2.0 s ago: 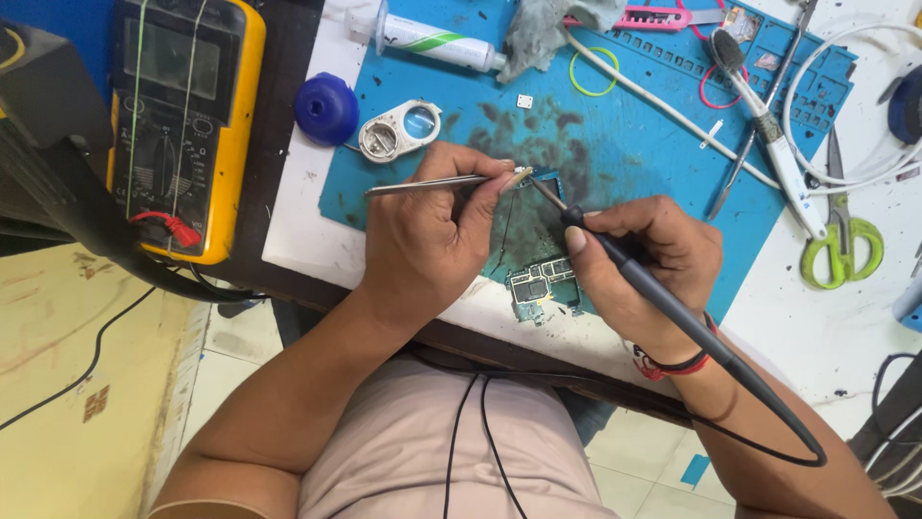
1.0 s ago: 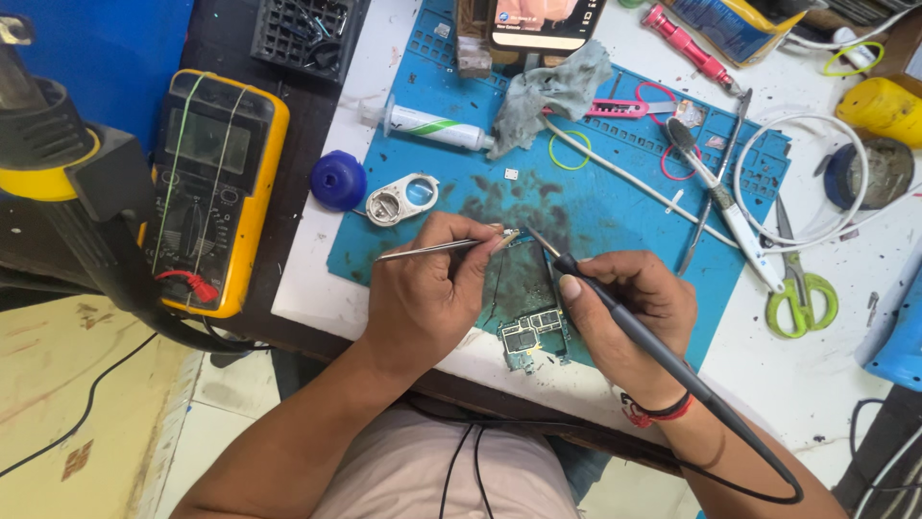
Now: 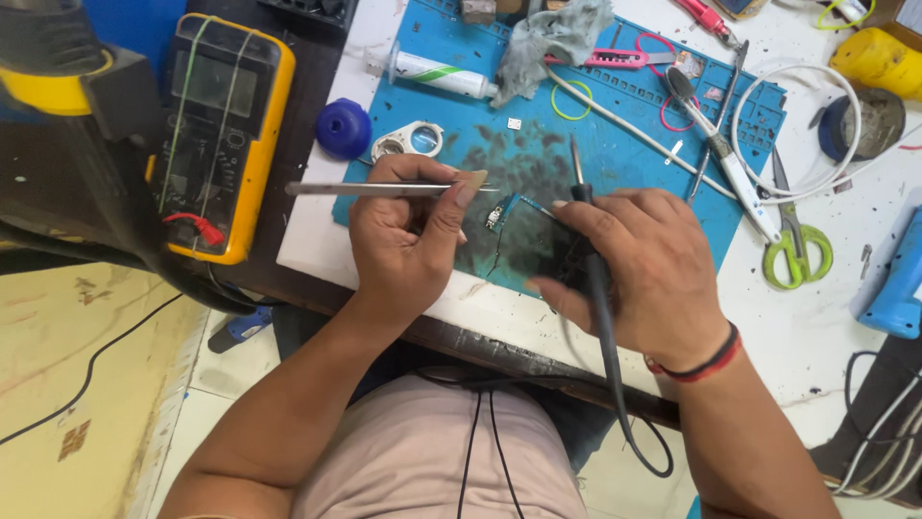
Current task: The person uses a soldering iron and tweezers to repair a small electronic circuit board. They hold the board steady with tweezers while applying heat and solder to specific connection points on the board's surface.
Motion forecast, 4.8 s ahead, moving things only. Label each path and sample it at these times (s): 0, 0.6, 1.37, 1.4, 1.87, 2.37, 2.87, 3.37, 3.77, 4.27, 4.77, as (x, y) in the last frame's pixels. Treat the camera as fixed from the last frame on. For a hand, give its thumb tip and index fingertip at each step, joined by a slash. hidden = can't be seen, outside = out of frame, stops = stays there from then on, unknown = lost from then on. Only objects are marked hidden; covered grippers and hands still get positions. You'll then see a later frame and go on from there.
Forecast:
black soldering iron: (598, 285) (604, 278) (645, 305) (644, 305) (629, 314) (626, 311) (624, 316) stops
metal tweezers: (389, 189) (405, 237) (424, 232) stops
small blue circuit board: (547, 213) (557, 197) (594, 195) stops
left hand: (466, 190)/(447, 178) (479, 235)/(461, 223) (489, 231)/(475, 222) stops
right hand: (543, 280)/(567, 210) (578, 236)/(574, 197) (574, 250)/(580, 228) (572, 250)/(579, 232) (548, 269)/(569, 261) (546, 270)/(566, 263) stops

